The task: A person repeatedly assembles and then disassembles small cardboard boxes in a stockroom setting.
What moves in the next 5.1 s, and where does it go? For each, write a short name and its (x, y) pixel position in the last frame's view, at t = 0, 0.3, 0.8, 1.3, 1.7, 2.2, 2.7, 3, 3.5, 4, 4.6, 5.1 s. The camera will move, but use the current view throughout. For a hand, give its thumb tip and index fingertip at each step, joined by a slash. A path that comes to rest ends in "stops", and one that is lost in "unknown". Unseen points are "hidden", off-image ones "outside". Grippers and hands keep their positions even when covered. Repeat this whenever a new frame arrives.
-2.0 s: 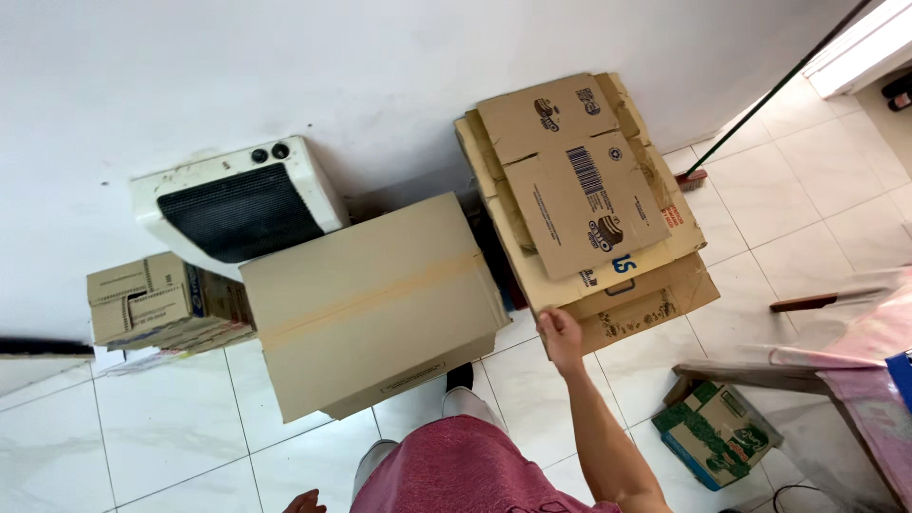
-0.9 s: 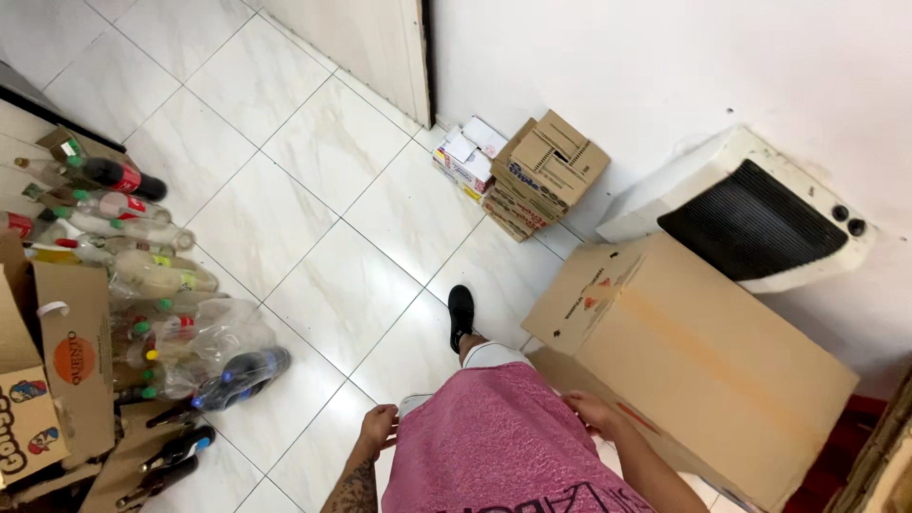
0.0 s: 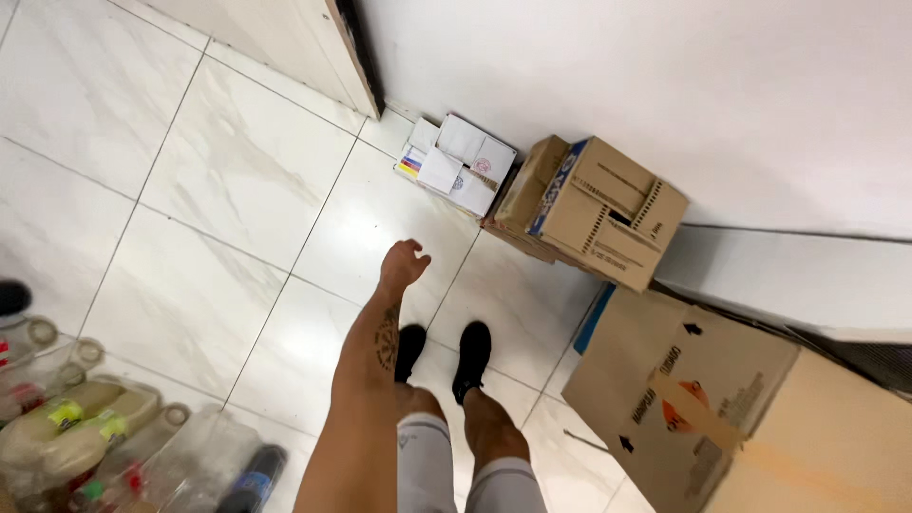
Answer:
white and red Vimar chocolate box: (467, 164) (468, 159) (438, 168) (451, 308) (707, 490) outside outside outside outside outside outside outside
left hand: (428, 258)/(420, 250) (456, 187)/(432, 175) (429, 202)/(391, 190) (411, 315)/(362, 301) (597, 427)/(554, 389) outside/(756, 487) outside/(806, 480) outside/(845, 503) outside/(836, 493) outside/(831, 468) outside/(891, 458) outside

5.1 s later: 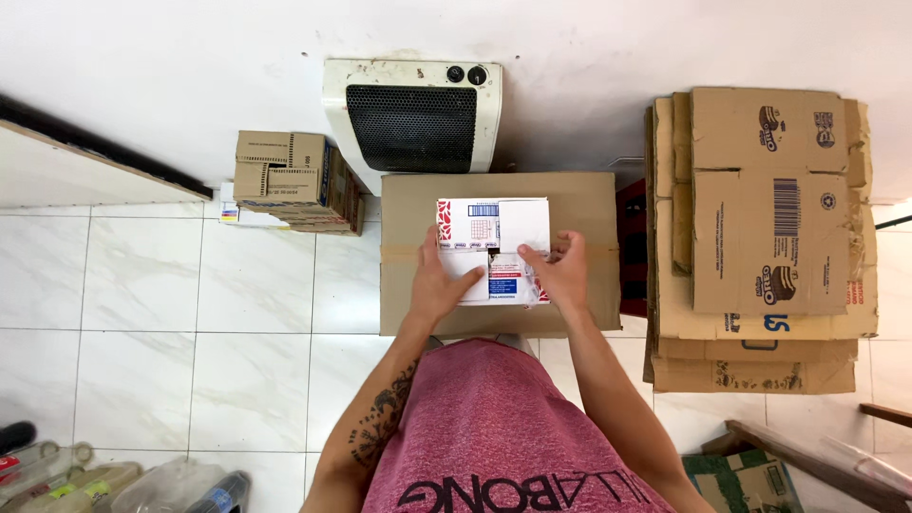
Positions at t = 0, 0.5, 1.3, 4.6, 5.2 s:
white and red Vimar chocolate box: (493, 249) (494, 249) (505, 242) (776, 159) (776, 159)
left hand: (486, 270)/(437, 224) (492, 283)/(445, 225) (433, 235)/(422, 224) (288, 499)/(294, 496) (273, 477)/(282, 476)
right hand: (519, 249)/(557, 234) (499, 242)/(548, 208) (531, 320)/(550, 286) (450, 380)/(455, 380) (431, 351)/(433, 357)

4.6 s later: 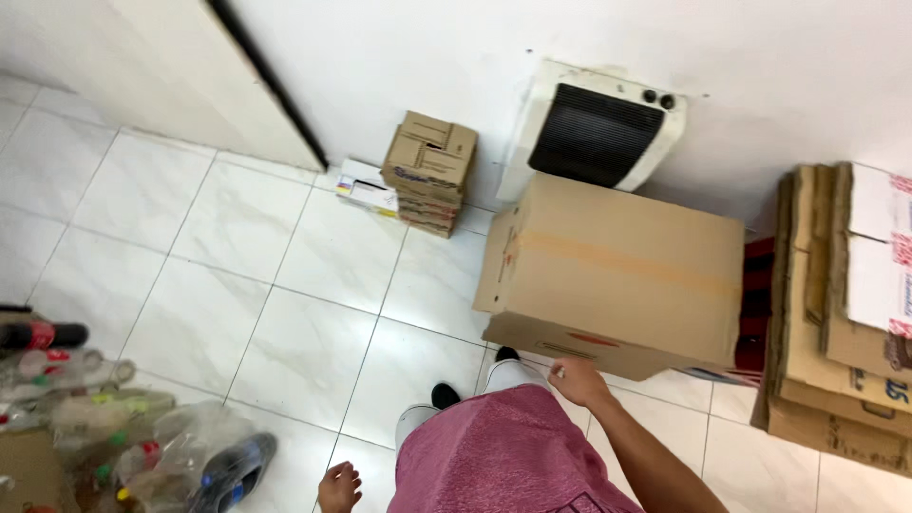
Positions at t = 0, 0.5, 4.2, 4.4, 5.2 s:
white and yellow Escolar box: (366, 188) (366, 188) (611, 239) (628, 231) (661, 218)
left hand: (350, 458)/(352, 459) (347, 429)/(350, 433) (623, 300)/(651, 270) (635, 298)/(662, 264) (603, 244)/(568, 196)
right hand: (550, 377)/(551, 379) (532, 346)/(529, 354) unknown

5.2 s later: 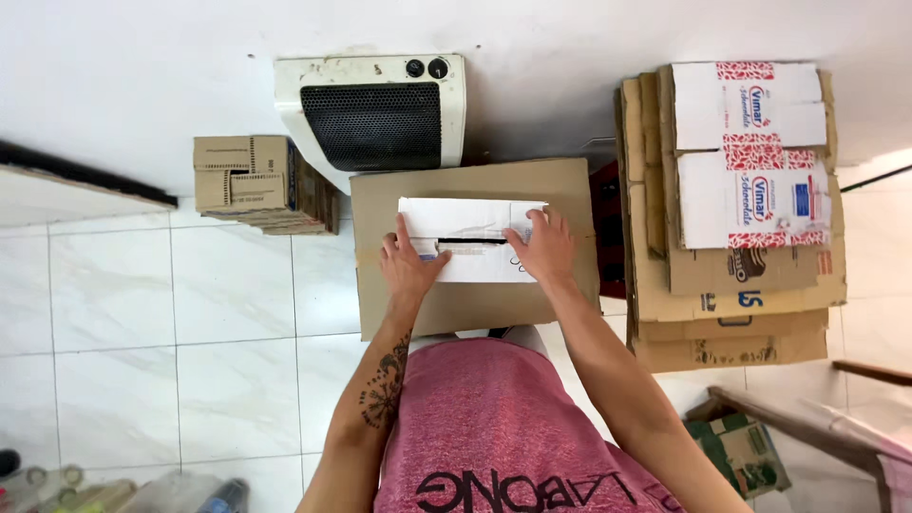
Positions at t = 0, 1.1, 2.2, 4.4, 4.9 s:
white and yellow Escolar box: (472, 241) (484, 222) (481, 253) (777, 186) (762, 186)
left hand: (449, 254)/(397, 213) (351, 236)/(381, 216) (442, 266)/(383, 227) unknown
right hand: (507, 233)/(530, 218) (613, 210)/(569, 214) (515, 242)/(564, 203) (772, 267)/(764, 271) (764, 296)/(744, 304)

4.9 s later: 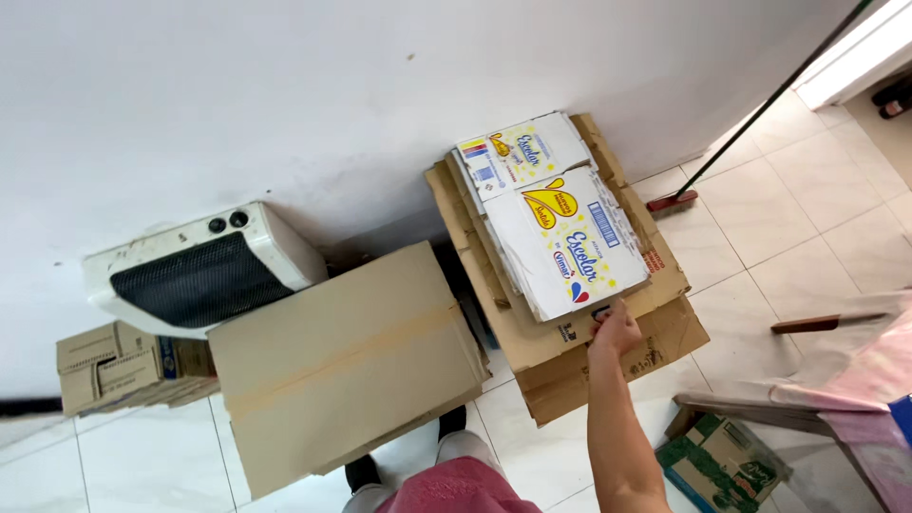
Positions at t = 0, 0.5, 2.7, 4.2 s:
brown box with blue Triple label: (111, 365) (111, 365) (117, 367) (343, 375)
right hand: (617, 299)/(606, 312) (468, 374)/(464, 395) (184, 369)/(197, 371) (401, 387)/(410, 378)

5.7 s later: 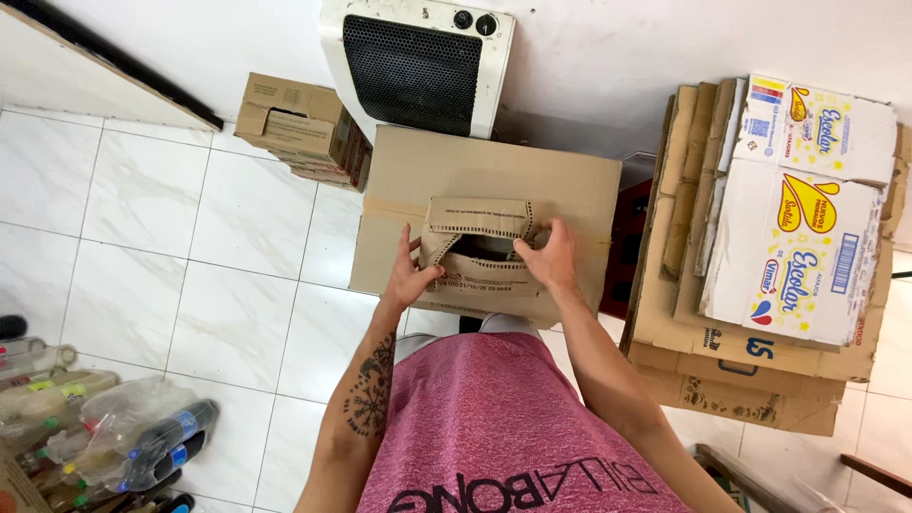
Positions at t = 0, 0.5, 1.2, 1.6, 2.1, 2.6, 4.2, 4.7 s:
brown box with blue Triple label: (479, 245) (491, 249) (498, 242) (494, 245) (498, 244) (498, 245) (798, 206) (801, 203)
left hand: (445, 270)/(408, 224) (403, 230)/(415, 219) (467, 268)/(429, 211) (488, 272)/(438, 209) (460, 262)/(422, 202) (424, 239)/(405, 201) unknown
right hand: (514, 242)/(541, 224) (590, 231)/(553, 221) (522, 251)/(582, 206) (499, 243)/(563, 198) (530, 242)/(575, 197) (557, 303)/(554, 283) (791, 266)/(789, 281) (735, 314)/(757, 325)

